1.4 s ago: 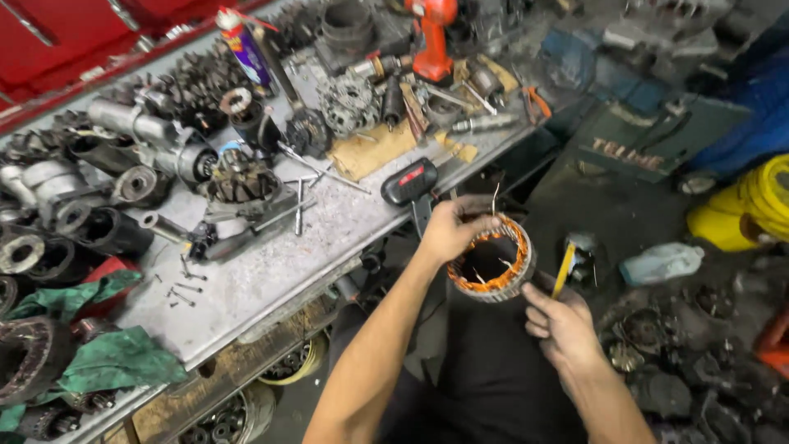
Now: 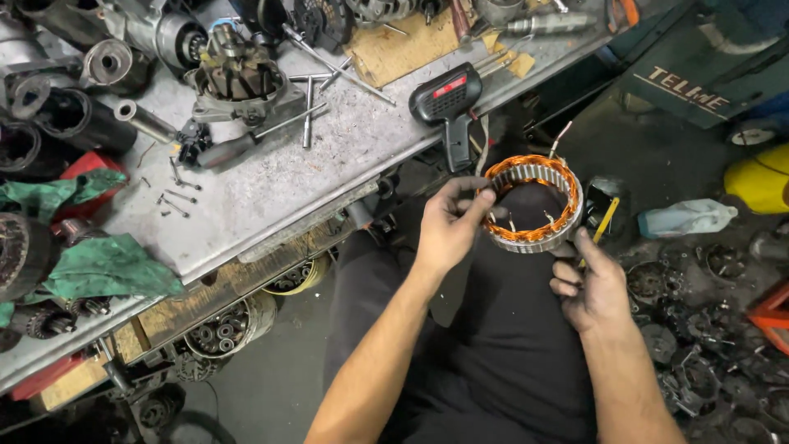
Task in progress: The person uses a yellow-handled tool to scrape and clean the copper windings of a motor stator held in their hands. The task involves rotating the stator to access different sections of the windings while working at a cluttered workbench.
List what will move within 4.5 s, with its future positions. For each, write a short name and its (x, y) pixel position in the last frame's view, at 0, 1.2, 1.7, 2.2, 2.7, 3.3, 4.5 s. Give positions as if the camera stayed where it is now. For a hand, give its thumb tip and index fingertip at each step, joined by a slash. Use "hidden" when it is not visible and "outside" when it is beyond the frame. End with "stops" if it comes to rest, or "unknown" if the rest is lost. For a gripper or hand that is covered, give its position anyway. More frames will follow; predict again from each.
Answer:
copper-wound motor stator: (531, 203) (549, 201) (552, 199) (561, 204) (565, 207) (561, 205) (551, 206)
yellow scraping blade: (600, 229) (613, 233) (630, 215) (603, 234) (600, 227) (589, 228) hidden
left hand: (492, 193)/(488, 184) (550, 224)/(551, 210) (563, 227)/(564, 211) (572, 241)/(570, 222) (576, 242)/(572, 231) (572, 241)/(569, 232) (563, 241)/(559, 231)
right hand: (579, 223)/(582, 245) (593, 218)/(606, 219) (610, 212)/(616, 231) (621, 261)/(615, 231) (618, 239)/(640, 248) (605, 235)/(638, 249) (608, 228)/(639, 244)

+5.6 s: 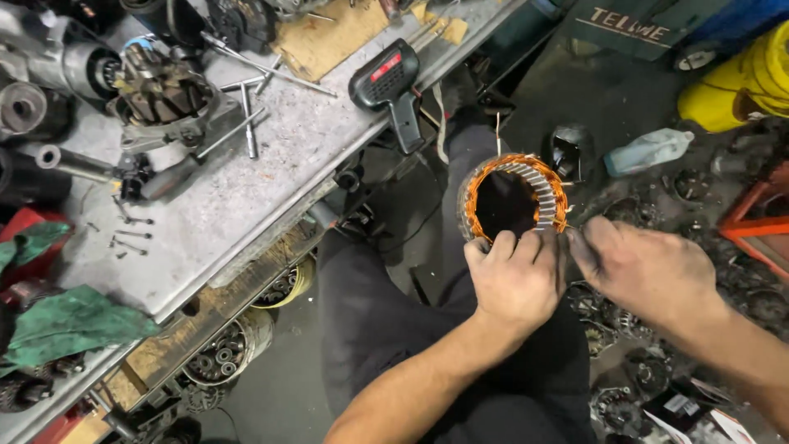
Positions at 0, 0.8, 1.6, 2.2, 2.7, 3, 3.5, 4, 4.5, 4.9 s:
yellow scraping blade: hidden hidden (584, 200) (578, 196) (592, 184) (577, 194) (552, 211) (566, 212) (591, 232) (590, 247)
left hand: (559, 238)/(549, 225) (559, 239)/(556, 231) (561, 236)/(552, 233) (564, 231)/(557, 224) (564, 234)/(557, 226) (563, 234)/(554, 227) (557, 236)/(550, 223) (552, 236)/(547, 221) (536, 244)/(560, 202) (532, 247)/(549, 220)
right hand: (584, 232)/(612, 241) (597, 241)/(627, 249) (614, 234)/(631, 223) (590, 218)/(610, 229) (602, 204)/(615, 216) (585, 227)/(604, 227) (572, 235)/(593, 226) (586, 220)/(611, 227) (592, 252)/(603, 237) (583, 257)/(592, 240)

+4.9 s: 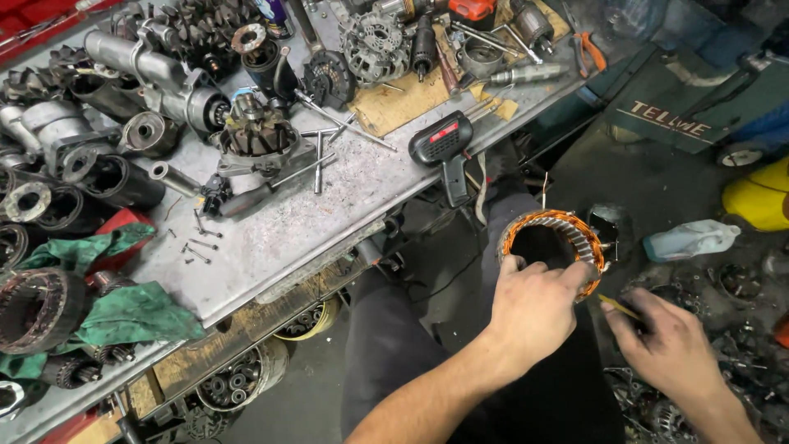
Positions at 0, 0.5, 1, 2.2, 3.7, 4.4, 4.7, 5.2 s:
copper-wound motor stator: (551, 254) (539, 251) (541, 251) (529, 254) (556, 265) (538, 276) (541, 268) (546, 271)
yellow scraping blade: (621, 308) (607, 284) hidden (591, 275) (590, 272) (602, 277) (619, 270) (598, 223)
left hand: (562, 297)/(580, 273) (571, 291)/(565, 270) (577, 292)/(570, 286) (569, 298)/(555, 277) (561, 245)/(555, 225) (562, 247)/(545, 233) (547, 242)/(543, 232) (556, 253)/(553, 241)
right hand: (614, 318)/(624, 302) (617, 305)/(621, 288) (606, 288)/(644, 306) (602, 291)/(617, 293) (557, 292)/(574, 262) (549, 314)/(582, 263) (573, 308)/(604, 255) (569, 244)/(577, 226)

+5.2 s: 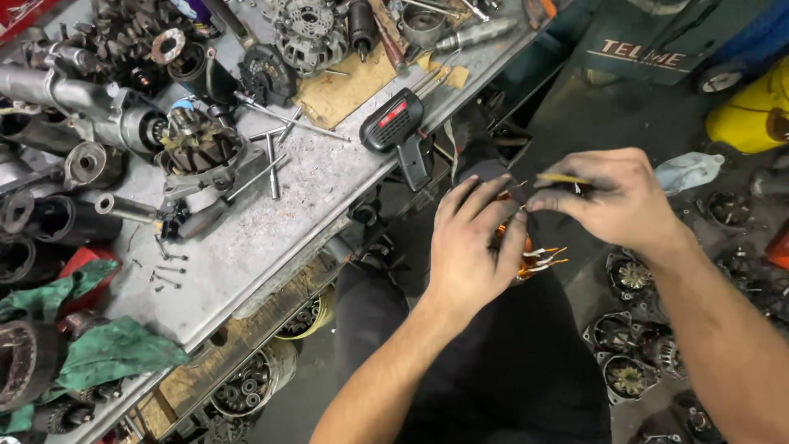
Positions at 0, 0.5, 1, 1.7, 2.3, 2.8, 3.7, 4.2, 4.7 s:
copper-wound motor stator: (513, 241) (521, 236) (499, 247) (531, 255) (528, 246) (538, 248) (531, 243) (529, 247) (537, 243)
yellow scraping blade: (565, 180) (552, 208) (554, 202) (565, 175) (558, 170) (568, 181) (571, 157) (543, 205) (556, 195)
left hand: (521, 221)/(518, 208) (514, 214)/(504, 201) (500, 225)/(502, 210) (544, 248)/(541, 224) (541, 225)/(532, 209) (537, 223)/(534, 219) stops
right hand: (537, 207)/(544, 186) (554, 231)/(581, 230) (541, 221)/(558, 223) (582, 196)/(581, 194) (585, 191)/(596, 202) (599, 181)/(636, 198) (622, 187)/(609, 173) (573, 202)/(609, 211) (595, 207)/(622, 200)

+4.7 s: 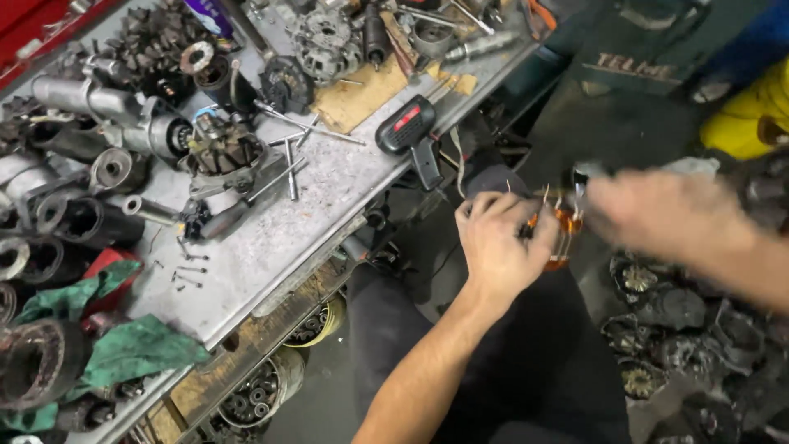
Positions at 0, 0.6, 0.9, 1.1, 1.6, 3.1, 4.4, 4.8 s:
copper-wound motor stator: (549, 234) (545, 235) (544, 233) (544, 234) (546, 236) (542, 231) (530, 233) (539, 229)
yellow scraping blade: (561, 194) (566, 175) (563, 200) (560, 198) (550, 193) (556, 150) (568, 176) (576, 195)
left hand: (549, 217)/(541, 212) (548, 214)/(539, 210) (557, 219)/(548, 218) (556, 219)/(547, 216) (545, 207)/(545, 212) (532, 204)/(530, 197) (552, 210)/(543, 202) (578, 210)/(564, 208)
right hand: (598, 203)/(623, 195) (596, 188)/(635, 192) (601, 213)/(625, 199) (620, 219)/(637, 209) (576, 214)/(608, 208) (576, 152)/(623, 168) (590, 177)/(631, 187) (601, 203)/(643, 203)

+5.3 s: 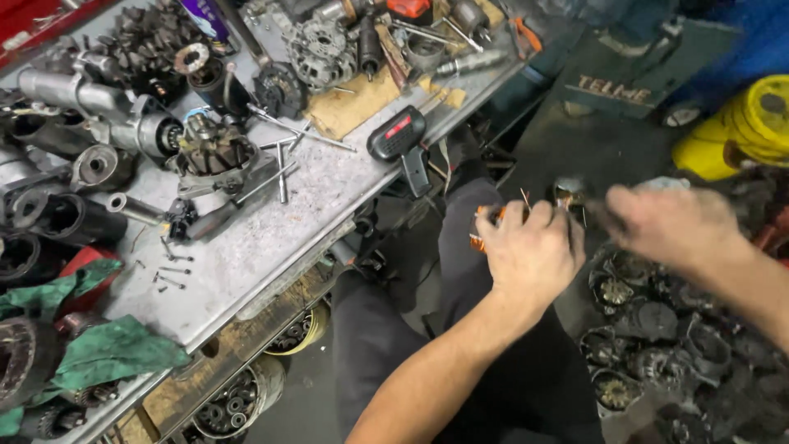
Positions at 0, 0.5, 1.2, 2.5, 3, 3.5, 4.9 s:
copper-wound motor stator: (515, 232) (513, 234) (512, 239) (471, 242) (488, 267) (486, 254) (516, 259)
yellow scraping blade: (573, 197) (593, 178) (536, 179) (512, 261) (565, 226) (518, 166) (522, 195)
left hand: (572, 217)/(557, 217) (565, 218)/(553, 217) (510, 212)/(511, 207) (471, 204)/(474, 205) (502, 231)/(503, 219) (486, 214)/(489, 204) (516, 212)/(514, 201)
right hand: (602, 208)/(636, 206) (603, 197)/(653, 208) (559, 178)/(595, 184) (498, 287)/(502, 253) (543, 261)/(565, 248) (506, 197)/(529, 192) (542, 204)/(566, 208)

